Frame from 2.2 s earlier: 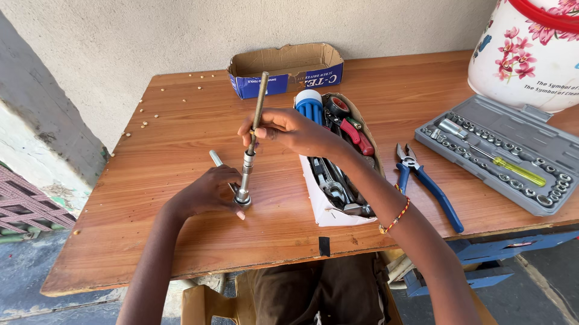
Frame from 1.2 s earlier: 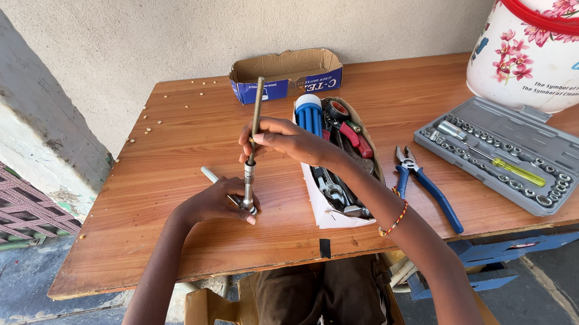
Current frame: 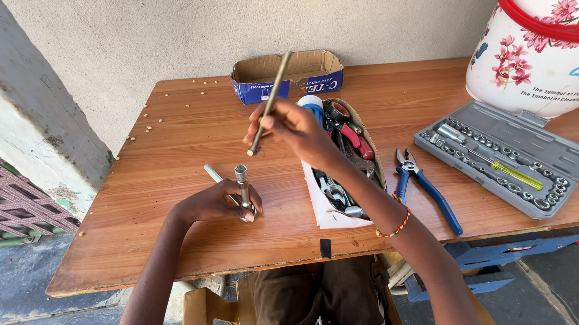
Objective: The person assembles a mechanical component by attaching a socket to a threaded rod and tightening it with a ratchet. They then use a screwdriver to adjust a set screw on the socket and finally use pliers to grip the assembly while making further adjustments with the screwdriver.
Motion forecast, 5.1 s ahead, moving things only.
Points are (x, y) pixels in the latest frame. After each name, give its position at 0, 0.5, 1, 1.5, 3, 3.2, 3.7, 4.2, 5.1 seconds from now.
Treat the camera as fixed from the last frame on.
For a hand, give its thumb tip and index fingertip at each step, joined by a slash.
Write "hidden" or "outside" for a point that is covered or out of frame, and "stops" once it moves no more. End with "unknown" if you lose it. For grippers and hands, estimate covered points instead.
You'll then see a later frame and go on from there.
long threaded metal rod: (270, 102) (262, 115) (256, 117) (247, 122) (262, 111) (261, 111) (260, 113) (258, 114) (263, 113)
chrome ratchet wrench with extension bar: (233, 197) (234, 196) (234, 197) (233, 196) (209, 213) (214, 215) (233, 207) (242, 204) (256, 212)
small chrome socket: (241, 172) (246, 170) (247, 170) (246, 170) (256, 159) (258, 161) (257, 163) (263, 160) (264, 158)
left hand: (255, 220)/(259, 210) (256, 219)/(260, 210) (256, 219)/(260, 211) (256, 218)/(259, 210) (272, 183)/(248, 195) (277, 186)/(254, 198) (221, 209)/(223, 201) (232, 209)/(225, 209) (249, 225)/(241, 231)
right hand: (264, 121)/(254, 121) (254, 137)/(250, 132) (248, 144)/(248, 137) (240, 153)/(246, 143) (253, 135)/(260, 130) (253, 135)/(259, 132) (250, 141)/(261, 136) (249, 142)/(266, 135) (252, 138)/(262, 135)

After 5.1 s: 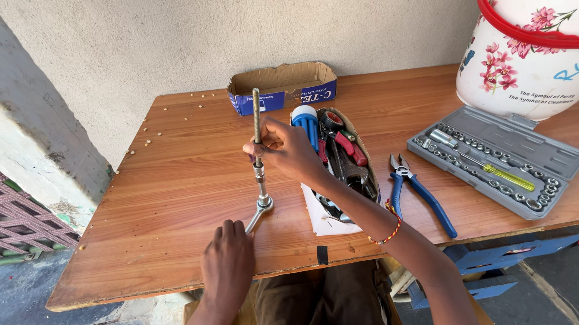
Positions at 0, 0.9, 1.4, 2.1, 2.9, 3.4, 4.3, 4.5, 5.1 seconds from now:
chrome ratchet wrench with extension bar: (253, 222) (274, 222) (284, 224) (263, 228) (245, 227) (237, 226) (235, 227) (236, 227) (234, 223)
left hand: (247, 235)/(239, 241) (287, 236)/(287, 228) (335, 268)/(317, 247) (252, 284)/(268, 267) (221, 274)/(227, 250) (205, 262)/(207, 246) (204, 261)/(206, 248) (204, 261)/(206, 247) (197, 249)/(192, 240)
right hand: (246, 149)/(257, 146) (250, 149)/(259, 145) (250, 148)/(260, 144) (251, 146)/(259, 144) (251, 143)/(251, 140) (252, 147)/(237, 149) (253, 142)/(252, 136) (252, 145)/(255, 139) (253, 145)/(256, 141)

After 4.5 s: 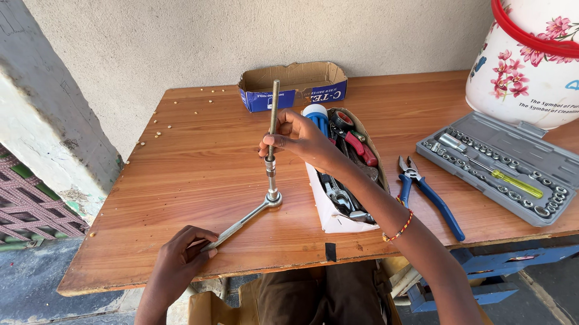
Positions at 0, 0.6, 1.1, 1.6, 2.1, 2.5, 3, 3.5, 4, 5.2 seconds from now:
long threaded metal rod: (273, 119) (271, 119) (273, 117) (269, 118) (263, 125) (261, 126) (268, 126) (265, 131) (265, 132) (270, 127)
chrome ratchet wrench with extension bar: (245, 220) (244, 216) (241, 198) (257, 178) (278, 192) (263, 195) (249, 208) (248, 226) (263, 243) (312, 231)
small chrome socket: (271, 163) (271, 162) (272, 164) (270, 166) (274, 176) (277, 175) (274, 175) (272, 180) (272, 182) (287, 175)
left hand: (214, 251)/(216, 238) (206, 240)/(202, 231) (206, 196)/(204, 190) (242, 160)/(245, 151) (284, 169)/(281, 158) (257, 165)/(250, 154) (228, 184)/(223, 173) (216, 222)/(204, 226) (246, 282)/(235, 273) (344, 274)/(354, 253)
right hand: (268, 139)/(271, 133) (269, 139)/(272, 135) (272, 135)/(268, 133) (270, 138)/(265, 136) (266, 141)/(264, 144) (266, 145)/(263, 146) (269, 153)/(270, 144) (266, 158)/(272, 148) (264, 157)/(270, 148) (274, 152)/(278, 144)

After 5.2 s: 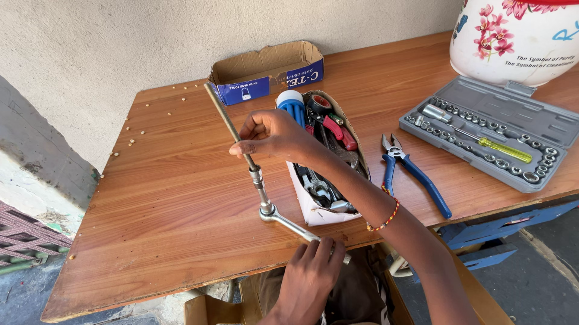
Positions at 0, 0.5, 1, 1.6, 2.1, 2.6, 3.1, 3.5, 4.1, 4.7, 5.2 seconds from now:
long threaded metal rod: (230, 125) (230, 124) (230, 124) (240, 137) (235, 137) (235, 136) (233, 137) (232, 137) (225, 145) (233, 132) (359, 40)
chrome ratchet wrench with extension bar: (292, 227) (292, 222) (287, 222) (258, 249) (267, 244) (267, 238) (257, 237) (277, 247) (278, 249) (274, 274) (264, 216)
small chrome socket: (256, 173) (256, 172) (256, 173) (229, 189) (234, 192) (240, 189) (238, 189) (238, 190) (237, 193) hidden hidden
left hand: (329, 266)/(336, 244) (337, 256)/(343, 233) (351, 258)/(335, 238) (333, 250)/(316, 241) (341, 264)/(328, 249) (332, 272)/(330, 261) (323, 271)/(305, 258) (216, 195)/(219, 179) (240, 195)/(252, 195) (264, 199)/(266, 199) (252, 125)/(256, 141)
right hand: (236, 152)/(242, 142) (237, 149)/(244, 141) (237, 149)/(242, 140) (233, 159)/(235, 150) (233, 159)/(233, 154) (234, 165)/(234, 154) (232, 167)/(234, 156) (231, 168)/(233, 156) (224, 171)/(225, 162) (243, 147)/(231, 157) (365, 55)/(340, 63)

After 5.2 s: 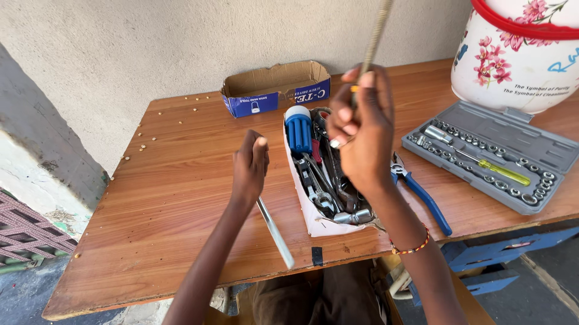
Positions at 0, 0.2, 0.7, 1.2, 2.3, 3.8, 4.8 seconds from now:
long threaded metal rod: (367, 63) (376, 51) (330, 79) (322, 84) (337, 116) (457, 90) (478, 154)
chrome ratchet wrench with extension bar: (270, 223) (271, 204) (272, 195) (273, 200) (262, 192) stops
small chrome socket: hidden hidden (265, 138) hidden hidden (337, 133) (355, 146)
left hand: (262, 136)/(264, 151) (274, 126)/(268, 146) (261, 133)/(270, 142) (274, 142)/(268, 150) (309, 143)/(313, 152) (337, 127)/(345, 122) (359, 152)/(359, 133)
right hand: (372, 76)/(349, 82) (370, 64)/(354, 71) (330, 82)/(320, 89) (321, 87)/(313, 95) (339, 126)/(324, 138) (454, 105)/(445, 103) (476, 170)/(490, 160)

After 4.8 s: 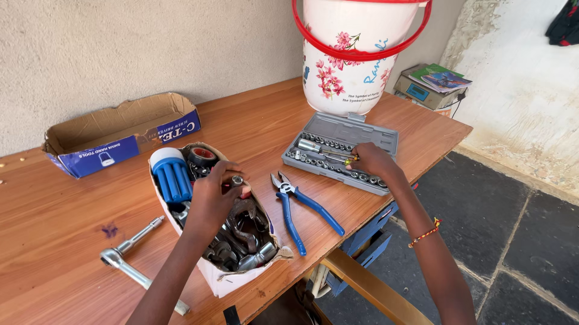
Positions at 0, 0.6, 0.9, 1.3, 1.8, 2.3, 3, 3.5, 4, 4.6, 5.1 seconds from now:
long threaded metal rod: (344, 155) (346, 155) (344, 152) (350, 230) (322, 249) (312, 250) (318, 248) (314, 253) (309, 257) (307, 258) (312, 253)
small chrome socket: (237, 181) (235, 179) (245, 191) (262, 217) (252, 201) (253, 204) (256, 205) (259, 209) (258, 212) (236, 199) (253, 210)
yellow-handled screwdriver: (349, 161) (346, 161) (350, 159) (337, 234) (306, 245) (299, 245) (302, 245) (306, 245) (306, 247) (298, 248) (298, 256)
left hand: (242, 187)/(237, 168) (239, 186)/(236, 168) (254, 201)/(247, 179) (274, 228)/(260, 213) (244, 196)/(255, 192) (245, 200)/(251, 203) (258, 210)/(256, 194) (261, 214)/(273, 207) (266, 220)/(272, 213) (234, 203)/(249, 197) (245, 210)/(269, 213)
right hand: (346, 170)/(353, 158) (349, 166)/(358, 157) (352, 160)/(360, 156) (349, 244)/(350, 231) (320, 259)/(321, 245) (313, 261)/(314, 243) (314, 258)/(313, 251) (314, 260)/(314, 249) (310, 262)/(314, 248) (304, 259)/(306, 250) (306, 259)/(301, 265)

